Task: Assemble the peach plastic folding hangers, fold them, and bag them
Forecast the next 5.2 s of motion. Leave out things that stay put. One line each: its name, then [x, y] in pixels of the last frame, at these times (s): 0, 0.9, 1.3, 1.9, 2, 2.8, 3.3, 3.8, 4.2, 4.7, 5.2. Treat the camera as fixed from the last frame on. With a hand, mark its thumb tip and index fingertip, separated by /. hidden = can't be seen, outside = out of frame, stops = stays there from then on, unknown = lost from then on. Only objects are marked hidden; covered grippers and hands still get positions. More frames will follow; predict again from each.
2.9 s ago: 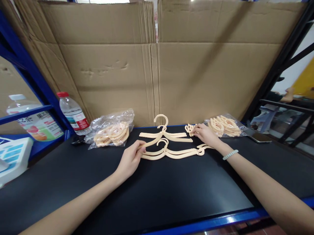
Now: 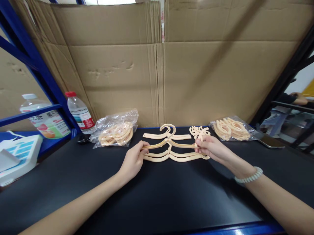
peach plastic hanger body: [168, 140] [168, 140] [166, 138] [167, 139] [167, 139] [165, 134] [168, 149] [167, 153] [169, 152] stops
peach hanger end piece: [201, 138] [198, 138] [202, 131] [198, 140] [198, 140] [201, 131] [205, 130] [210, 148] [207, 151] hidden hidden
left hand: [146, 149]/[149, 149] [145, 148]/[148, 148] [144, 147]/[147, 147] [146, 148]/[148, 147] [146, 148]/[148, 147] [148, 148]/[150, 147] [146, 151]/[148, 153] [145, 156]/[147, 161] [146, 159]/[146, 165] [149, 161]/[154, 159] [149, 160]/[155, 157]
right hand: [193, 141]/[199, 145] [192, 147]/[195, 146] [196, 140]/[195, 136] [195, 144]/[197, 146] [195, 144]/[197, 146] [194, 138]/[193, 140] [202, 133]/[203, 133] [211, 147]/[209, 145] [210, 157]/[211, 155] [192, 161]/[190, 153] [192, 159]/[189, 153]

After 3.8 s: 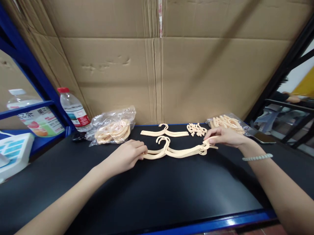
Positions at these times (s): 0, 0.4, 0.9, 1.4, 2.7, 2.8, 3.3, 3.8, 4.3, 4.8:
peach plastic hanger body: [164, 132] [164, 132] [164, 132] [164, 132] [164, 132] [164, 132] [165, 131] [165, 131] [168, 124] [162, 132]
left hand: [143, 153]/[145, 158] [144, 156]/[144, 162] [147, 158]/[152, 155] [147, 157]/[153, 154] [148, 154]/[149, 157] [148, 155]/[149, 158] [156, 165]/[159, 168] [156, 165]/[159, 168] [153, 160]/[156, 163] [145, 146]/[149, 134]
right hand: [208, 143]/[206, 141] [207, 153]/[208, 151] [190, 157]/[187, 149] [190, 156]/[187, 149] [194, 141]/[189, 143] [195, 141]/[190, 142] [187, 136]/[185, 134] [185, 138]/[185, 139] [189, 134]/[193, 135] [188, 139]/[193, 139]

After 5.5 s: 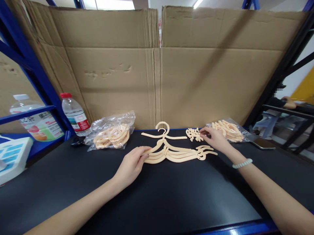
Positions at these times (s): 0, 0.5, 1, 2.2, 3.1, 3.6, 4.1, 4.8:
peach plastic hanger body: [163, 140] [166, 141] [166, 141] [161, 139] [160, 141] [160, 141] [161, 140] [156, 135]
peach hanger end piece: [200, 133] [194, 134] [194, 135] [194, 138] [195, 136] [192, 138] [195, 136] [197, 131]
left hand: [146, 154]/[151, 151] [149, 156]/[153, 152] [149, 155]/[152, 151] [145, 151]/[147, 148] [144, 152]/[147, 149] [144, 152]/[148, 149] [145, 153]/[148, 150] [142, 150]/[146, 146]
right hand: [201, 134]/[199, 134] [198, 139]/[188, 136] [196, 138]/[193, 140] [194, 133]/[191, 136] [190, 141]/[192, 143] [189, 146]/[194, 147] [188, 147]/[194, 146] [192, 138]/[189, 137]

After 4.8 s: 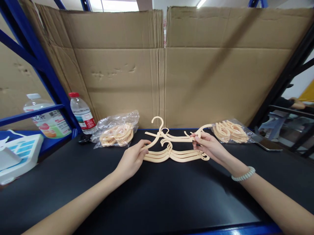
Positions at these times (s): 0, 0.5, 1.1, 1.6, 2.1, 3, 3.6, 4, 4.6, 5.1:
peach plastic hanger body: [160, 134] [168, 145] [170, 150] [170, 149] [170, 150] [170, 150] [168, 148] stops
peach hanger with end piece: [170, 156] [170, 156] [170, 156] [168, 161] [168, 162] [170, 159] [167, 157] stops
peach hanger end piece: [201, 131] [205, 132] [207, 148] [206, 150] hidden hidden hidden hidden hidden [203, 148]
left hand: [146, 148]/[150, 144] [147, 152]/[151, 153] [145, 160]/[147, 164] [148, 161]/[149, 165] [153, 166]/[155, 165] [154, 165]/[157, 165] [151, 161]/[156, 159] [151, 162]/[156, 159] [152, 161]/[153, 163] [154, 168]/[153, 171]
right hand: [195, 137]/[192, 136] [205, 132]/[203, 132] [208, 149]/[207, 148] [214, 160]/[214, 160] [198, 172]/[189, 150] [197, 162]/[190, 150] [193, 160]/[188, 150] [194, 160]/[188, 150] [197, 139]/[195, 138] [206, 131]/[205, 134]

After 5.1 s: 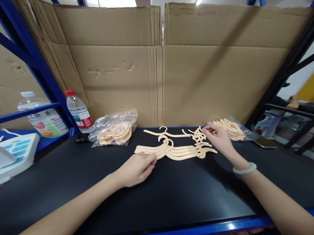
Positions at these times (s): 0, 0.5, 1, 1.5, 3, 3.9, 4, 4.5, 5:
peach plastic hanger body: [165, 133] [165, 133] [165, 133] [165, 135] [158, 130] [162, 137] stops
peach hanger end piece: hidden hidden hidden hidden hidden [194, 134] [194, 134] [189, 125] [199, 125]
left hand: [152, 165]/[151, 169] [153, 167]/[152, 170] [152, 164]/[151, 168] [145, 151]/[146, 152] [143, 145]/[149, 142] [147, 149]/[152, 148] [147, 149]/[151, 148] stops
right hand: [204, 129]/[202, 132] [196, 141]/[194, 142] [196, 132]/[194, 134] [184, 137]/[182, 137] [188, 132]/[187, 131] [192, 137]/[195, 140] [191, 137]/[194, 138] [191, 133]/[194, 135] [191, 134]/[192, 130]

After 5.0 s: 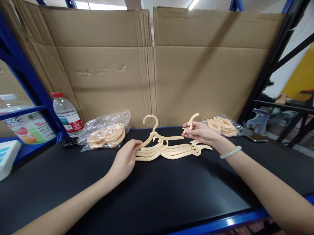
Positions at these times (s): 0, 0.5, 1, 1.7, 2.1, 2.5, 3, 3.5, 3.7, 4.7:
peach plastic hanger body: [154, 134] [155, 136] [156, 138] [155, 136] [152, 133] [150, 132] [159, 148] [160, 146] [161, 146] [159, 143]
peach hanger end piece: [191, 121] [189, 128] [188, 130] [188, 128] [187, 127] [191, 124] [200, 140] [196, 143] stops
left hand: [139, 146]/[143, 146] [139, 147]/[143, 147] [140, 147]/[143, 147] [140, 147]/[144, 147] [143, 149]/[143, 146] [140, 147]/[141, 145] [140, 156]/[140, 161] [141, 162]/[142, 167] [142, 160]/[143, 165] [143, 159]/[149, 157]
right hand: [185, 131]/[185, 127] [184, 137]/[188, 135] [185, 140]/[188, 138] [185, 141]/[187, 136] [181, 138]/[184, 134] [185, 126]/[185, 128] [201, 138]/[199, 137] [205, 155]/[206, 153] [205, 154]/[205, 151] [168, 163]/[167, 145]

